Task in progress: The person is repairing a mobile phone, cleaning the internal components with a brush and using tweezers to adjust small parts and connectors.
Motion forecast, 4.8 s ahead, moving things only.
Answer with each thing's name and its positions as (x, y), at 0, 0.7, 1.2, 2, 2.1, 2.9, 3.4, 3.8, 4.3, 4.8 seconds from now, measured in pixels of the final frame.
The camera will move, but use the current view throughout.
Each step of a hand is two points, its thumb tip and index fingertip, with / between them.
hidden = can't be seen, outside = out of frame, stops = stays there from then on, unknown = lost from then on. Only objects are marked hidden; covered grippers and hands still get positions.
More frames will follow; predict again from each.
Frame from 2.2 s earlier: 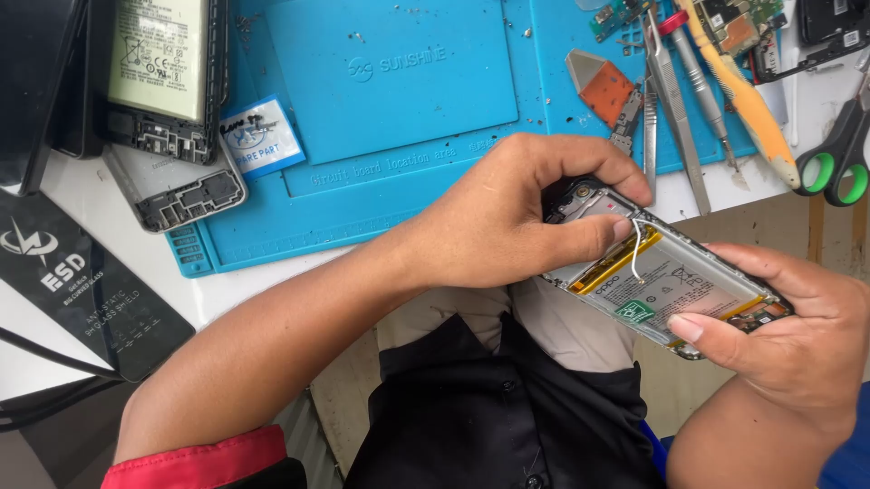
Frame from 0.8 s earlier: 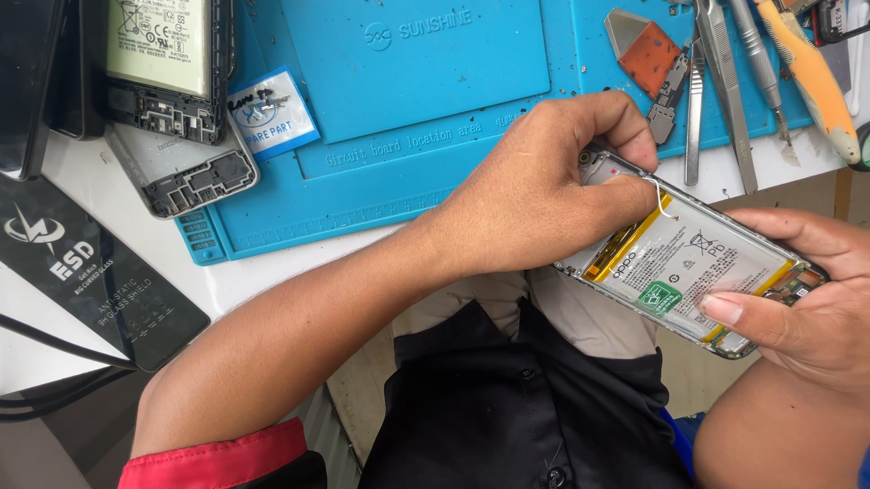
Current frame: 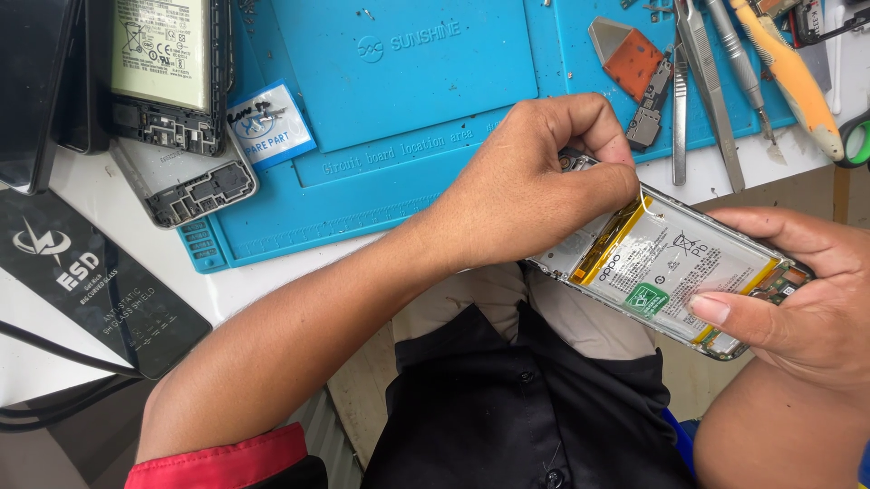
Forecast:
opened Oppo phone: (673, 255) (669, 258) (675, 269) (660, 268) (662, 268) (669, 257) (669, 262) (657, 274) (678, 273) (659, 274)
left hand: (627, 180)/(619, 188) (628, 182)/(614, 183) (618, 194)/(628, 188) (621, 194)/(620, 197) (623, 197)/(621, 200) (632, 190)/(639, 186) (630, 205)/(623, 202) (628, 224)/(618, 214) (626, 215)/(621, 218) (617, 213)/(620, 211)
right hand: (697, 304)/(704, 222) (686, 306)/(694, 227) (687, 314)/(697, 244) (690, 312)/(699, 240) (690, 310)/(700, 239) (671, 297)/(717, 244) (675, 309)/(699, 248) (696, 317)/(703, 252) (681, 315)/(708, 255) (667, 316)/(697, 261)

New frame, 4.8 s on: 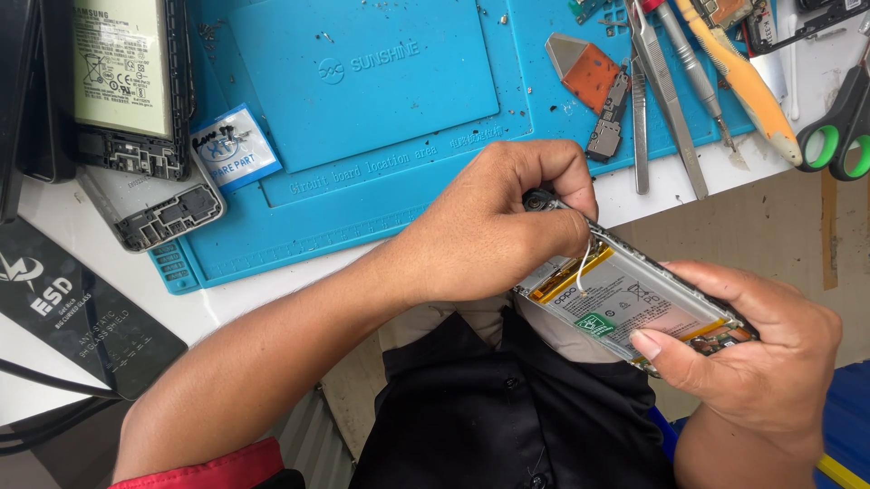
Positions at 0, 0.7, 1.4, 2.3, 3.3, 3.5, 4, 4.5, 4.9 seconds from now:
opened Oppo phone: (625, 288) (613, 217) (616, 223) (600, 245) (599, 249) (599, 239) (591, 229) (592, 253) (592, 261)
left hand: (577, 233)/(578, 231) (621, 246)/(631, 247) (613, 255)/(625, 257) (614, 265)/(643, 247) (612, 269)/(645, 257) (612, 259)/(647, 243) (614, 247)/(645, 233) (617, 272)/(640, 270) (605, 287)/(646, 273)
right hand: (639, 326)/(667, 271) (590, 315)/(616, 240) (604, 322)/(609, 284) (709, 248)/(688, 239) (702, 240)/(692, 249) (710, 233)/(685, 233) (657, 255)/(665, 205) (669, 275)/(693, 189) (760, 263)/(714, 182)

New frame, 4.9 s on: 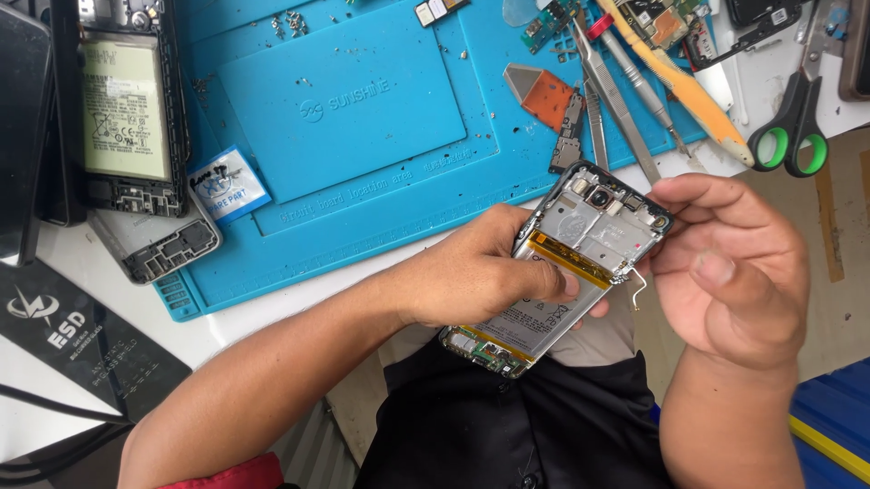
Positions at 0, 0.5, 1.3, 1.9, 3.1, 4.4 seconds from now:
opened Oppo phone: (557, 269) (556, 272) (550, 296) (542, 309) (546, 300) (546, 232)
small black speaker module: (570, 132) (570, 132) (570, 132) (570, 132) (580, 145) (553, 113)
left hand: (567, 292)/(605, 277) (569, 295)/(598, 295) (577, 294)/(580, 323) (562, 345)/(565, 351) (568, 336)/(570, 339) (567, 212)/(603, 213)
right hand: (704, 261)/(663, 190) (663, 243)/(655, 199) (687, 235)/(659, 199) (571, 162)/(574, 58) (590, 137)/(592, 88) (655, 129)/(659, 111)

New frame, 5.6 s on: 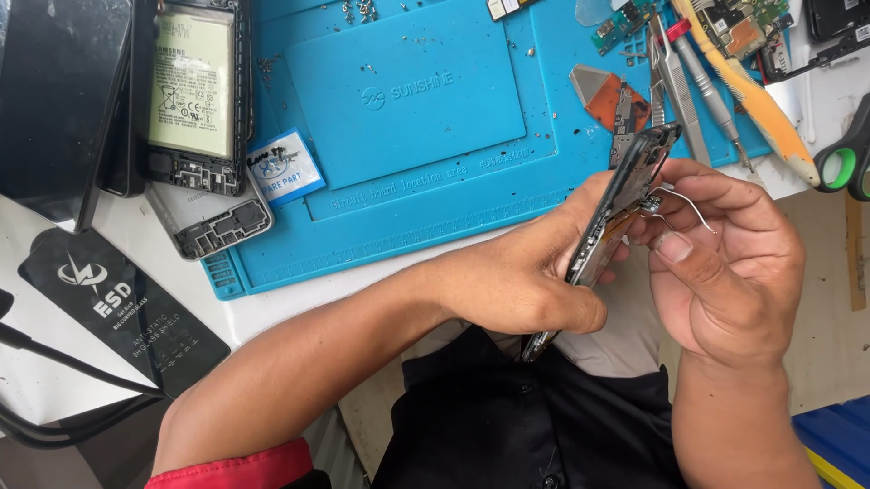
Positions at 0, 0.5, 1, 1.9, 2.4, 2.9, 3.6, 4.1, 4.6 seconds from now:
opened Oppo phone: (601, 238) (602, 240) (573, 221) (608, 225) (621, 222) (614, 229) (616, 250) (612, 261) (609, 260)
metal tweezers: (681, 98) (681, 98) (681, 98) outside (785, 314) (840, 272) (808, 282) (781, 279) (774, 283)
left hand: (602, 310)/(668, 171) (604, 300)/(672, 173) (569, 260)/(641, 192) (618, 288)/(646, 162) (632, 287)/(635, 148) (632, 289)/(630, 168) (632, 304)/(673, 213) (636, 311)/(656, 278) (636, 308)/(652, 277)
right hand: (671, 241)/(689, 194) (684, 242)/(702, 191) (807, 170)/(821, 159) (784, 153)/(781, 171) (796, 357)/(750, 322) outside (823, 313)/(864, 281) (755, 301)/(814, 282) (733, 292)/(786, 278)

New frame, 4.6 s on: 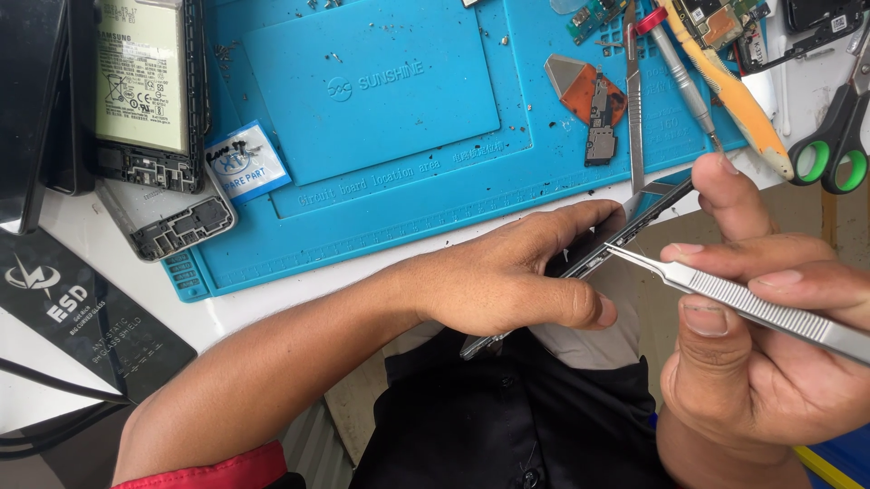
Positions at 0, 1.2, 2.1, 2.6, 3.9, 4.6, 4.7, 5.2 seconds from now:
opened Oppo phone: (585, 258) (580, 258) (580, 257) (580, 259) (579, 260) (586, 252) (570, 218) (567, 202)
metal tweezers: (741, 299) (740, 273) (741, 269) (755, 280) (753, 268) (735, 253) (687, 190) (679, 139)
left hand: (610, 309)/(629, 275) (611, 298)/(643, 254) (614, 299)/(643, 251) (613, 301)/(640, 257) (614, 306)/(637, 257) (608, 304)/(665, 209) (592, 272)/(630, 152) (591, 254)/(637, 148)
right hand: (708, 291)/(761, 277) (717, 269)/(762, 258) (713, 263)/(767, 251) (720, 279)/(765, 262) (723, 264)/(771, 254) (723, 237)/(704, 216) (681, 235)/(686, 222) (666, 186)/(699, 166)

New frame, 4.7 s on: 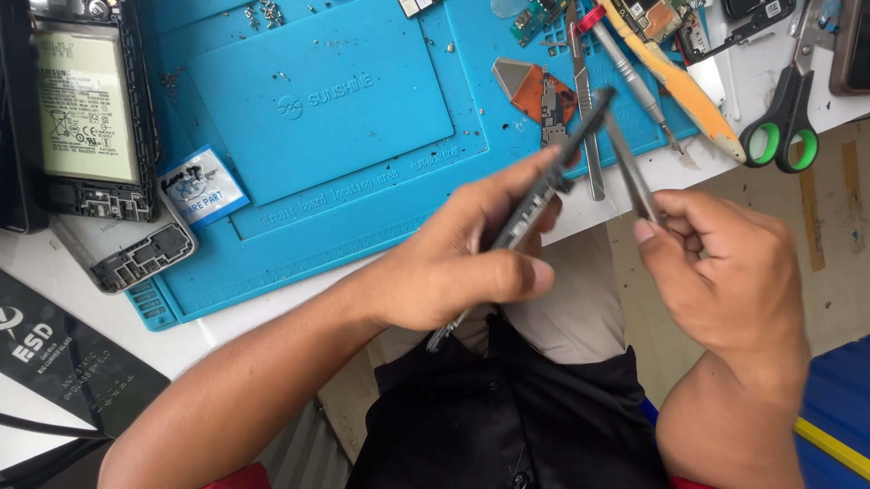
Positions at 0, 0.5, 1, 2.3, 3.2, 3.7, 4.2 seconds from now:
opened Oppo phone: (523, 220) (520, 204) (540, 220) (535, 208) (544, 219) stops
metal tweezers: (636, 183) (624, 134) (625, 151) stops
yellow toothbrush: (676, 82) (676, 82) (676, 82) (663, 260) (667, 229) (584, 270) (609, 251)
left hand: (544, 272)/(580, 150) (542, 254)/(585, 146) (556, 274)/(554, 149) (544, 260)/(542, 137) (534, 273)/(555, 139) (532, 270)/(553, 143) (537, 266)/(555, 139)
right hand: (645, 226)/(650, 213) (627, 179)/(656, 157) (633, 174)/(658, 160) (641, 305)/(678, 243) (666, 269)/(699, 220) (615, 306)/(622, 260) (638, 285)/(634, 243)

